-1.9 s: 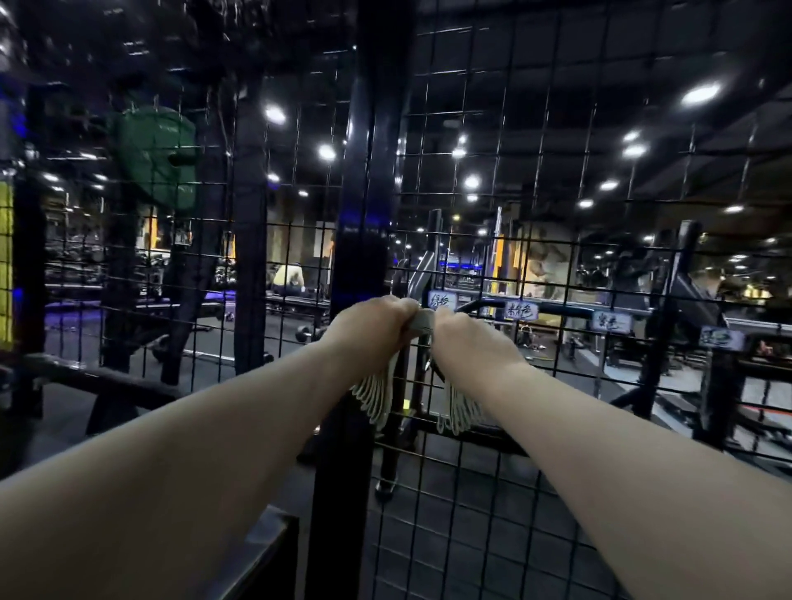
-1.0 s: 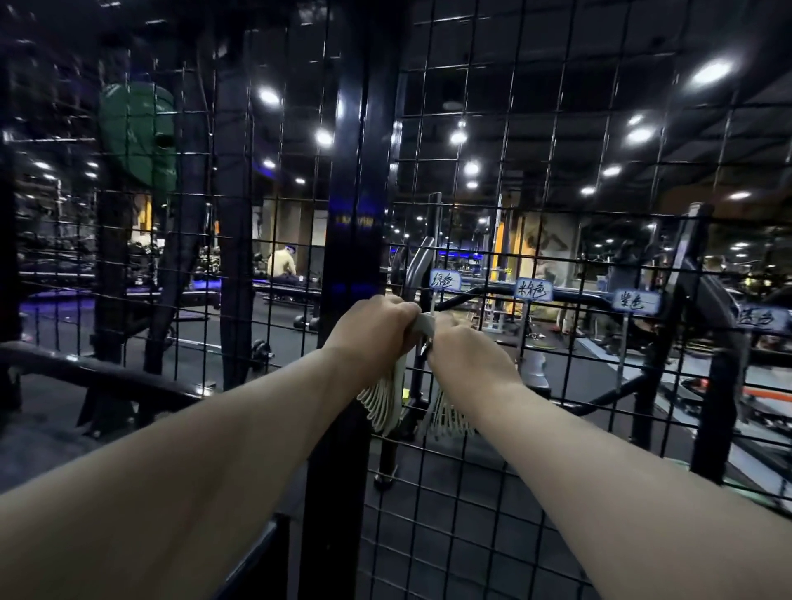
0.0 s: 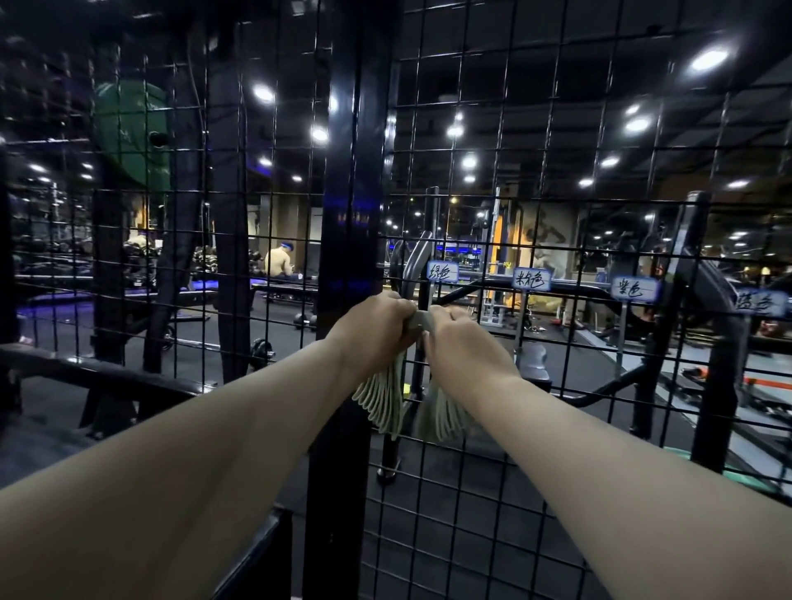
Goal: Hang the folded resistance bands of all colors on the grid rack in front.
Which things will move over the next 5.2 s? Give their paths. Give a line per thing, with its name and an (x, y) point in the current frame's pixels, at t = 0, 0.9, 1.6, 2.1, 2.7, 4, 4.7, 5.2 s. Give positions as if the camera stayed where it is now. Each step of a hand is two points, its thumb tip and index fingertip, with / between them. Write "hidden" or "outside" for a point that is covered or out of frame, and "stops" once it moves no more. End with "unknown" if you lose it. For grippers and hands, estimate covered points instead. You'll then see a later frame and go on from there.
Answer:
bundle of green resistance bands: (417, 340) (422, 358) (422, 366) (423, 367) (423, 375) stops
left hand: (419, 330)/(414, 327) (406, 379)/(411, 356) (417, 401)/(403, 385) (410, 412)/(393, 413) (409, 420)/(384, 422) (428, 494)/(398, 526) (568, 537)/(535, 574) outside
right hand: (432, 333)/(429, 317) (423, 361)/(450, 320) (426, 401)/(456, 345) (425, 422)/(459, 375) (431, 426)/(453, 421) (473, 481)/(485, 483) (623, 545)/(639, 564) outside

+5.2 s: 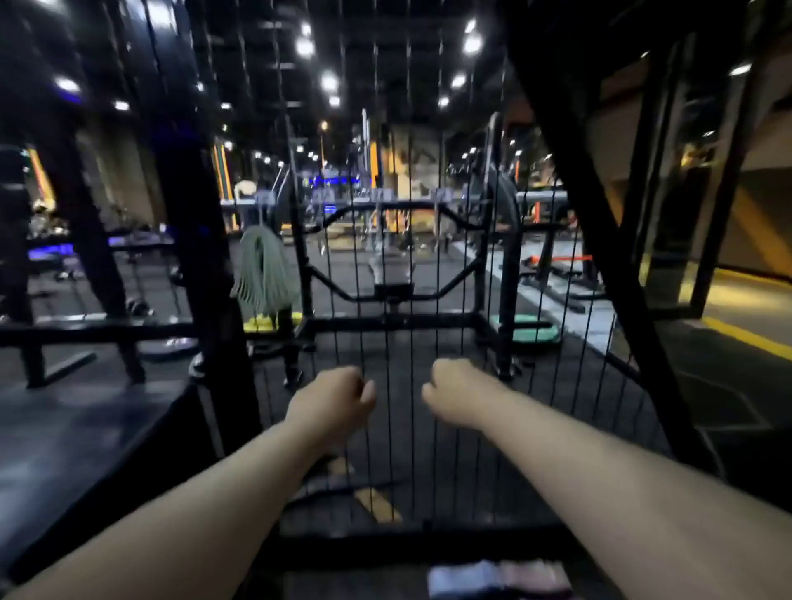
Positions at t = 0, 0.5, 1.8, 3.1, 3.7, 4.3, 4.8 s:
left hand: (372, 378)/(357, 403) (384, 516)/(364, 554) (444, 533)/(434, 540) (450, 599)/(440, 568) outside/(441, 569) outside/(443, 576) outside/(450, 577)
right hand: (432, 387)/(439, 392) (481, 522)/(503, 545) (483, 540)/(484, 541) (487, 599)/(481, 577) outside/(448, 563) outside/(445, 573) outside/(452, 576)

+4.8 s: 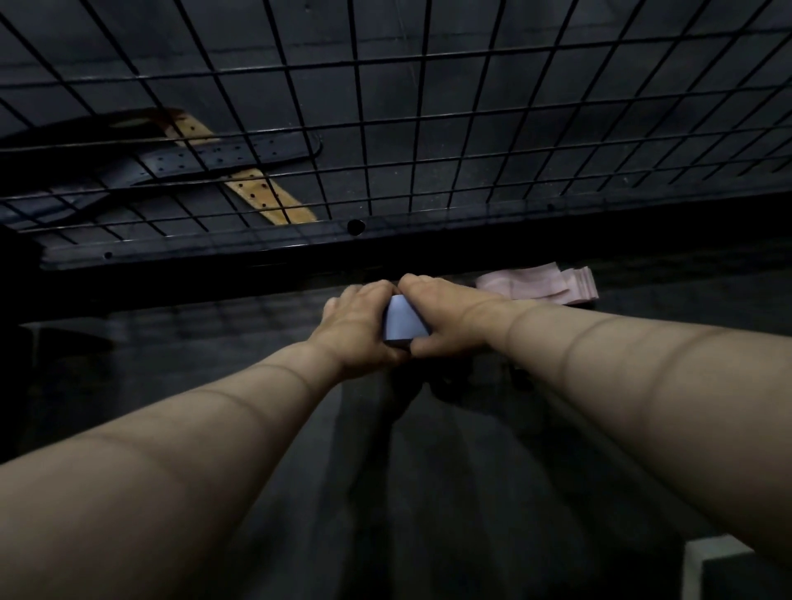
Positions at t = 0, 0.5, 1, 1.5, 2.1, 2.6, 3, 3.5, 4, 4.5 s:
bundle of light blue resistance bands: (403, 318) (380, 280) hidden hidden hidden hidden hidden hidden hidden hidden
left hand: (414, 350)/(398, 303) (377, 317)/(379, 265) unknown
right hand: (405, 349)/(402, 303) (388, 326)/(387, 266) unknown

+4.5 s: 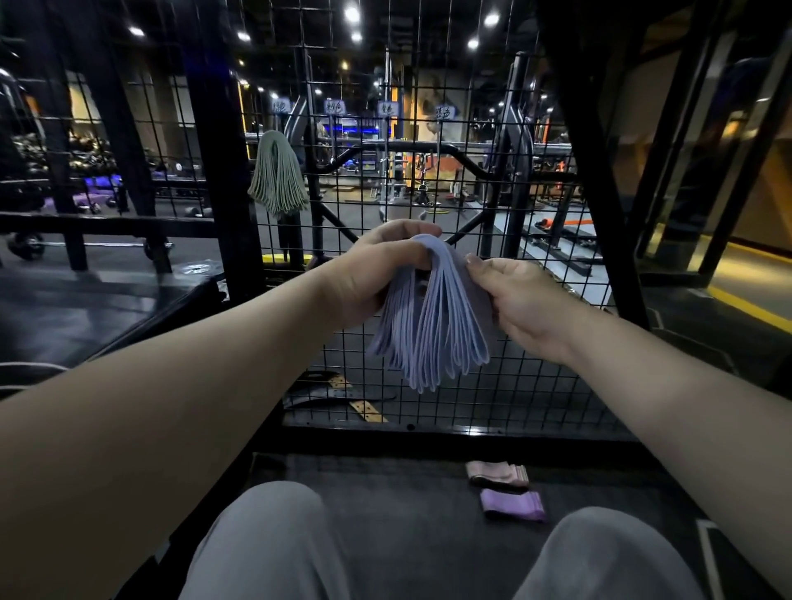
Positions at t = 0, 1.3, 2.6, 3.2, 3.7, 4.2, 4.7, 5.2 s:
bundle of light blue resistance bands: (433, 309) (431, 314) (452, 299) (446, 288) (464, 257) (475, 245) (482, 226) (472, 204)
left hand: (435, 263)/(443, 239) (439, 281)/(434, 251) (435, 301)/(446, 285) (440, 246)/(438, 218) (462, 207)/(463, 185) (486, 194)/(479, 183) (481, 193)/(479, 185) (479, 177)/(472, 172)
right hand: (463, 257)/(453, 281) (433, 255)/(433, 254) (439, 230)/(440, 231) (434, 218)/(440, 222) (465, 180)/(462, 193) (484, 209)/(479, 191) (477, 204)/(480, 176) (473, 179)/(472, 162)

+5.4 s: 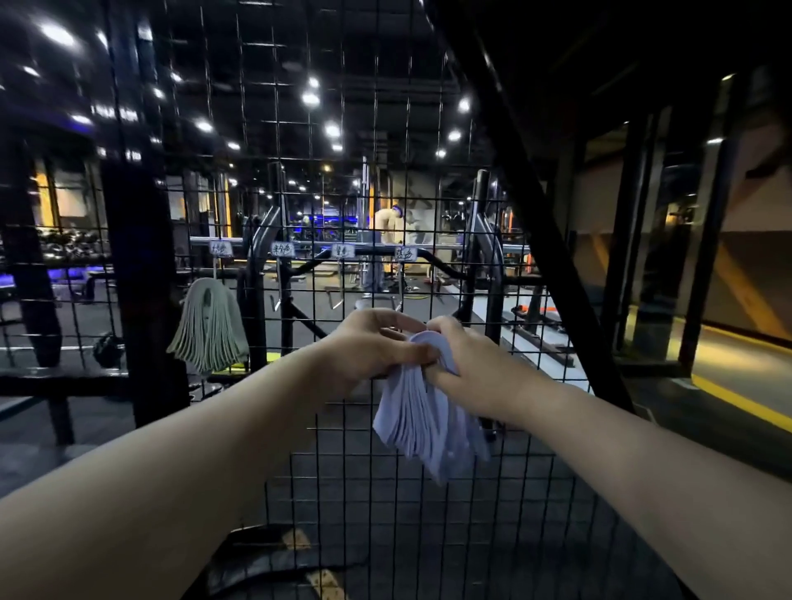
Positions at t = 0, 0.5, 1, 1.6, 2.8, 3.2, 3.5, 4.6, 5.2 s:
bundle of light blue resistance bands: (424, 398) (412, 367) (422, 391) (399, 320) (404, 330) (407, 334) (407, 332) (400, 335) (401, 330)
left hand: (436, 357)/(428, 338) (416, 344)/(415, 327) (405, 346)/(396, 320) (384, 286)/(383, 275) (398, 294)/(398, 288) (395, 298)/(395, 293) (396, 300)/(397, 293) (397, 299)/(399, 295) (397, 311)/(392, 300)
right hand: (423, 360)/(423, 325) (425, 330)/(425, 332) (416, 333)/(409, 322) (417, 293)/(397, 272) (413, 304)/(414, 302) (409, 303)/(412, 305) (401, 299)/(409, 308) (416, 315)/(411, 301) (401, 303)/(405, 293)

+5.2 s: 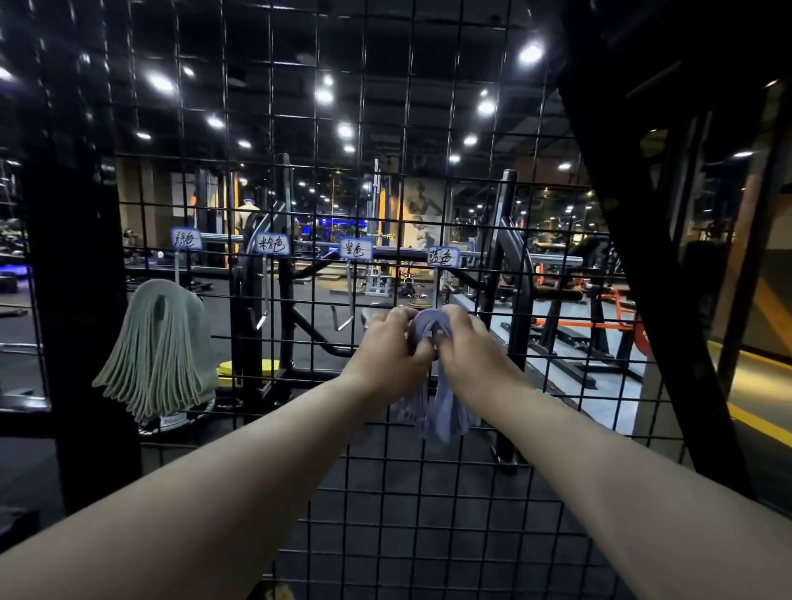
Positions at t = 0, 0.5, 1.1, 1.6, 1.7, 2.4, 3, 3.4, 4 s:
left hand: (430, 337)/(421, 320) (417, 326)/(423, 316) (422, 349)/(412, 324) (410, 354)/(421, 339) (414, 356)/(426, 341) (426, 364)/(423, 339) (414, 344)/(418, 320) (418, 343)/(419, 321) (427, 334)/(431, 325)
right hand: (436, 327)/(440, 311) (442, 332)/(442, 316) (458, 346)/(449, 333) (449, 346)/(449, 313) (448, 344)/(450, 312) (437, 354)/(447, 318) (443, 345)/(448, 308) (440, 341)/(448, 304) (426, 339)/(436, 308)

